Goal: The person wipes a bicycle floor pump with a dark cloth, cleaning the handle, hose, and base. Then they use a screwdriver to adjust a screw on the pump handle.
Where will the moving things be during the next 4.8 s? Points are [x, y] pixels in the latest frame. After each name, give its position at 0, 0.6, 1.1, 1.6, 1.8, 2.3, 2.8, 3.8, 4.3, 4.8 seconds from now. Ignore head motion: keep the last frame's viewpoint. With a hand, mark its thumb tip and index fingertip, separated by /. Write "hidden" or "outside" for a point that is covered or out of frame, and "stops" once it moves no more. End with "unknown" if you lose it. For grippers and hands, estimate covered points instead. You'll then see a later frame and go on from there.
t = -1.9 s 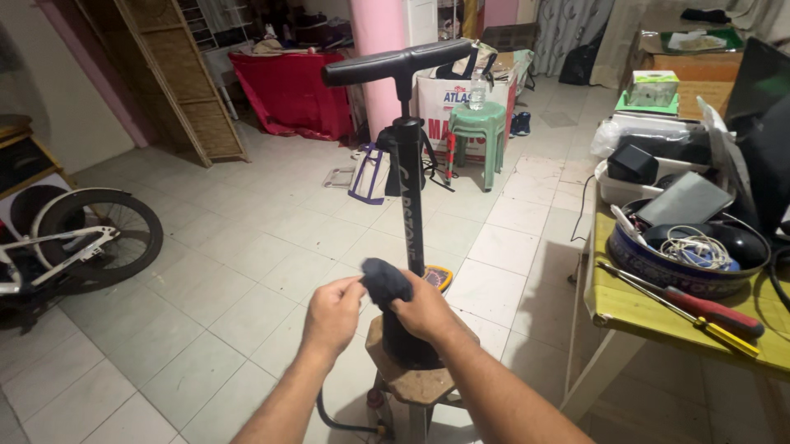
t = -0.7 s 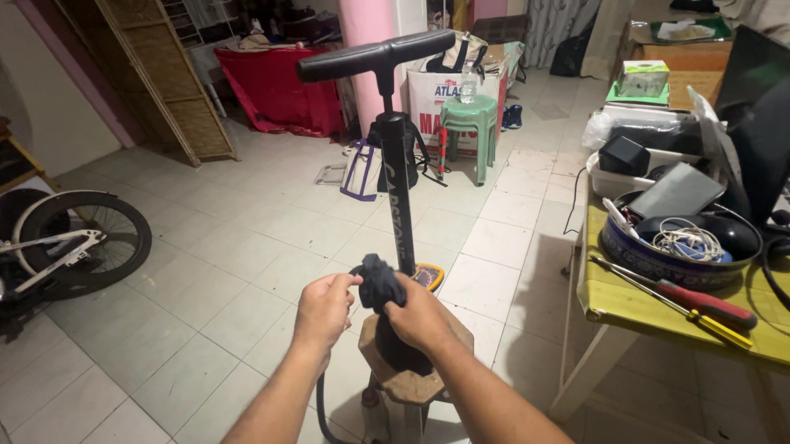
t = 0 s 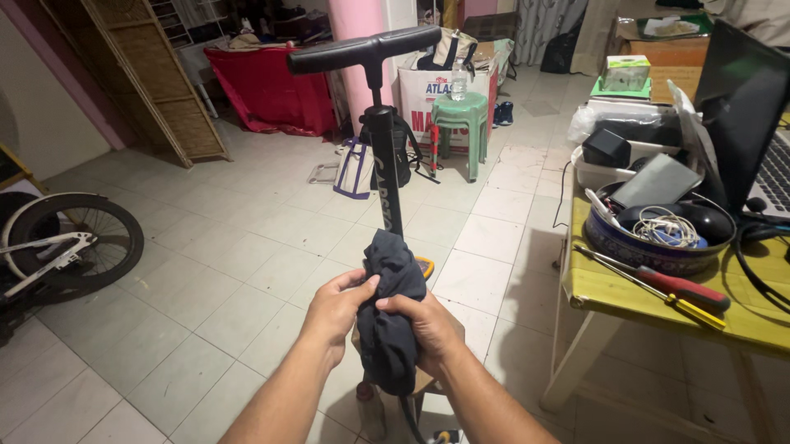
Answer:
dark cloth: [391, 308] [412, 303] [437, 307] [543, 246] [533, 267] [439, 314] [480, 327] [489, 337] [457, 341] [446, 329]
left hand: [374, 278]/[370, 273] [393, 287]/[390, 302] [400, 300]/[400, 268] [403, 282]/[401, 269] [396, 271]/[394, 258] [395, 298]/[409, 280] [401, 309]/[404, 297] [357, 321]/[359, 311] [429, 327]/[410, 331] [399, 314]/[384, 283]
right hand: [384, 302]/[378, 281] [409, 301]/[401, 277] [434, 307]/[422, 280] [539, 259]/[584, 222] [554, 251]/[556, 239] [449, 272]/[428, 276] [508, 284]/[479, 284] [514, 289]/[485, 290] [465, 289]/[440, 299] [454, 290]/[440, 288]

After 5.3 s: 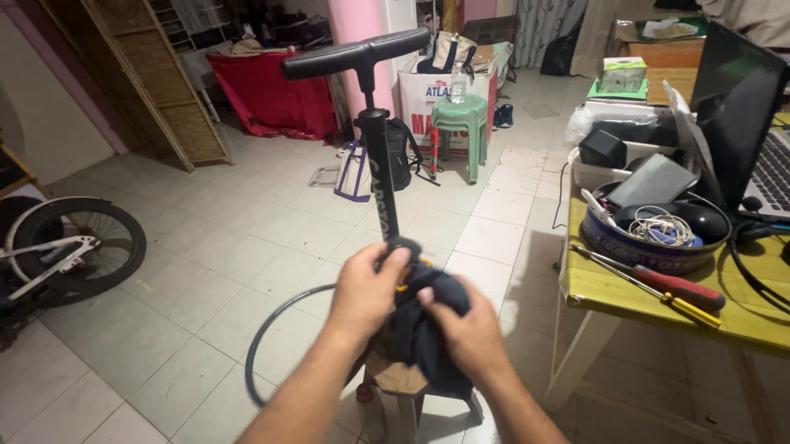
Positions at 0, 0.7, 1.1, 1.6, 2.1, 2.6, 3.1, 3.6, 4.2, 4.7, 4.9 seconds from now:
dark cloth: [430, 323] [462, 312] [453, 318] [398, 269] [428, 301] [444, 329] [440, 367] [455, 406] [442, 345] [425, 308] [429, 312]
left hand: [407, 249]/[412, 253] [369, 266]/[364, 250] [344, 255]/[336, 249] [338, 233]/[336, 242] [361, 286]/[360, 268] [364, 363]/[373, 344] [401, 364]/[408, 334] [472, 317]/[462, 294] [370, 206]/[356, 183] [387, 207]/[362, 183] [400, 196]/[364, 181]
right hand: [422, 293]/[428, 277] [459, 294]/[469, 270] [451, 302]/[463, 277] [392, 264]/[401, 238] [422, 288]/[426, 269] [442, 316]/[442, 297] [435, 379]/[421, 327] [434, 357]/[436, 324] [434, 326]/[445, 286] [413, 292]/[418, 247] [419, 295]/[417, 264]

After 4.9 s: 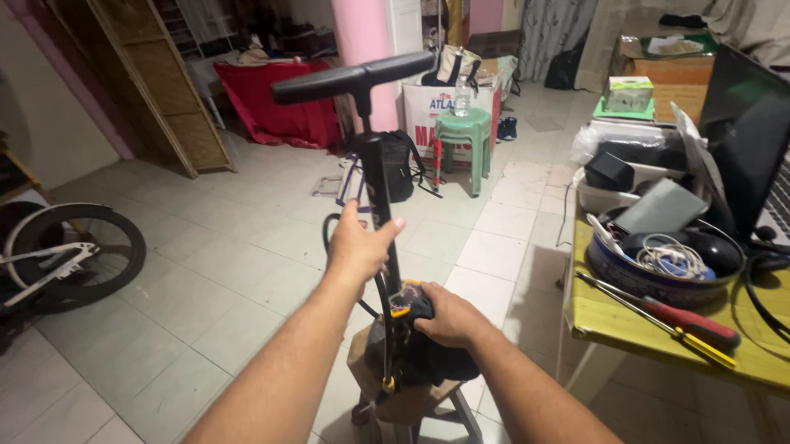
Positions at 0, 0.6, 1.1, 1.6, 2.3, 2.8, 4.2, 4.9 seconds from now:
black bicycle floor pump: [385, 237] [397, 238] [400, 243] [395, 237] [386, 234] [364, 225] [376, 249] [376, 242]
dark cloth: [430, 343] [436, 350] [443, 349] [404, 273] [409, 318] [392, 237] [418, 327] [413, 344]
left hand: [401, 222]/[363, 203] [408, 194]/[379, 195] [400, 199]/[387, 192] [392, 201]/[382, 191] [393, 197]/[387, 195] [380, 187]/[370, 176] [379, 206]/[374, 194] [390, 190]/[371, 177]
right hand: [419, 325]/[418, 289] [422, 333]/[433, 292] [442, 308]/[437, 303] [408, 253]/[416, 227] [414, 290]/[410, 273] [405, 220]/[410, 194] [418, 304]/[423, 287] [410, 341]/[416, 317]

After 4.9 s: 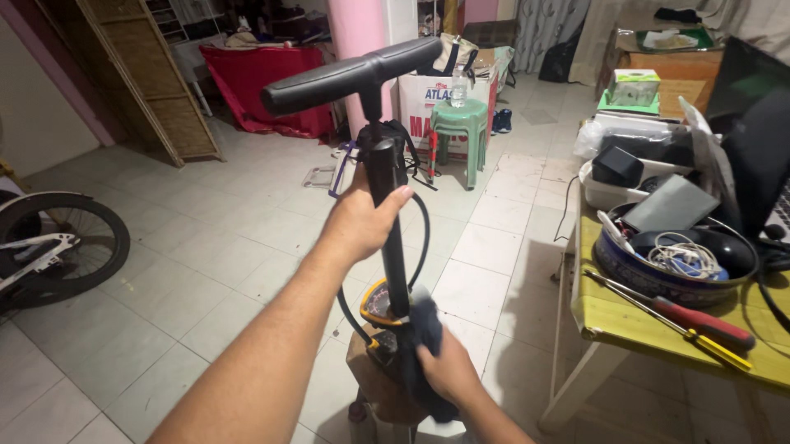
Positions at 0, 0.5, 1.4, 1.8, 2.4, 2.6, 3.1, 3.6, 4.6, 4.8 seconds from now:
dark cloth: [423, 352] [415, 325] [425, 361] [430, 377] [425, 369] [424, 368] [428, 358] [421, 365] [423, 372] [432, 363]
left hand: [409, 191]/[386, 176] [404, 190]/[383, 179] [407, 195]/[387, 185] [407, 194]/[387, 190] [414, 218]/[385, 196] [407, 248]/[386, 225] [414, 245]/[391, 217] [409, 243]/[386, 215] [412, 244]/[390, 221] [414, 244]/[393, 222]
right hand: [421, 349]/[426, 323] [418, 331]/[418, 306] [422, 384]/[431, 357] [434, 364]/[438, 350] [425, 391]/[440, 355] [425, 389]/[442, 353] [432, 356]/[445, 329] [418, 390]/[430, 360] [421, 398]/[424, 369] [438, 359]/[442, 338]

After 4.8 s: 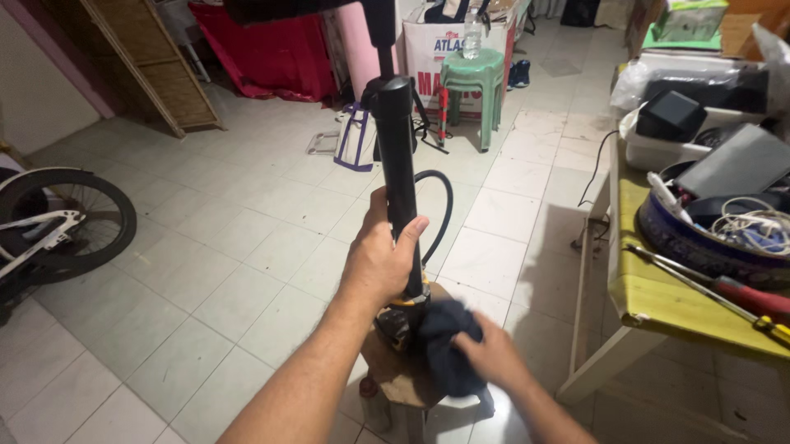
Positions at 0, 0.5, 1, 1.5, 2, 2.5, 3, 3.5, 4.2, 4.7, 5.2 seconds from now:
black bicycle floor pump: [404, 220] [401, 221] [400, 219] [402, 226] [385, 218] [386, 216] [392, 216] [395, 232] [396, 223] [389, 223] [386, 223]
dark cloth: [448, 345] [442, 339] [461, 371] [463, 338] [432, 350] [436, 336] [453, 353] [467, 344] [459, 312] [449, 361] [453, 330]
left hand: [424, 218]/[397, 190] [420, 218]/[396, 192] [427, 220]/[392, 198] [413, 223]/[406, 205] [407, 211]/[383, 194] [403, 210]/[380, 189] [413, 214]/[394, 196] [419, 214]/[403, 204] [415, 218]/[418, 207] [411, 219]/[412, 208] [409, 220]/[412, 211]
right hand: [456, 342]/[460, 317] [438, 373]/[443, 339] [472, 381]/[471, 352] [465, 344]/[482, 316] [433, 359]/[439, 321] [449, 356]/[440, 325] [471, 361]/[469, 340] [484, 335]/[481, 322] [443, 328]/[445, 297] [465, 357]/[451, 343] [439, 344]/[440, 322]

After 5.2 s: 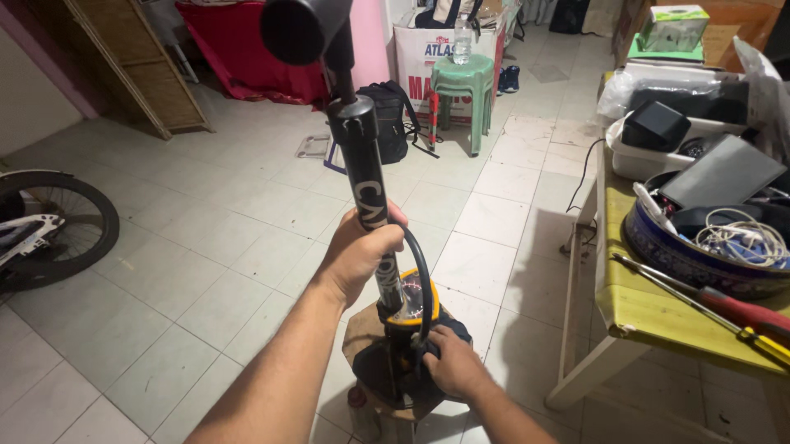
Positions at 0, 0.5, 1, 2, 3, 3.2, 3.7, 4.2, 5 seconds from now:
black bicycle floor pump: [378, 237] [377, 239] [375, 235] [374, 237] [367, 225] [365, 222] [366, 223] [363, 220] [364, 240]
dark cloth: [444, 340] [450, 366] [419, 285] [451, 297] [435, 319] [434, 323] [449, 309] [430, 334] [420, 379]
left hand: [402, 234]/[405, 224] [400, 235]/[403, 226] [400, 238]/[403, 228] [395, 209]/[374, 198] [389, 185]/[394, 199] [387, 187]/[390, 203] [390, 188]/[394, 203] [387, 186]/[391, 201] [402, 219]/[390, 219]
right hand: [430, 355]/[431, 332] [471, 352]/[465, 346] [400, 330]/[419, 259] [443, 293]/[452, 282] [417, 345]/[416, 311] [433, 351]/[423, 328] [462, 303]/[458, 284] [442, 301]/[449, 289] [432, 283]/[455, 245]

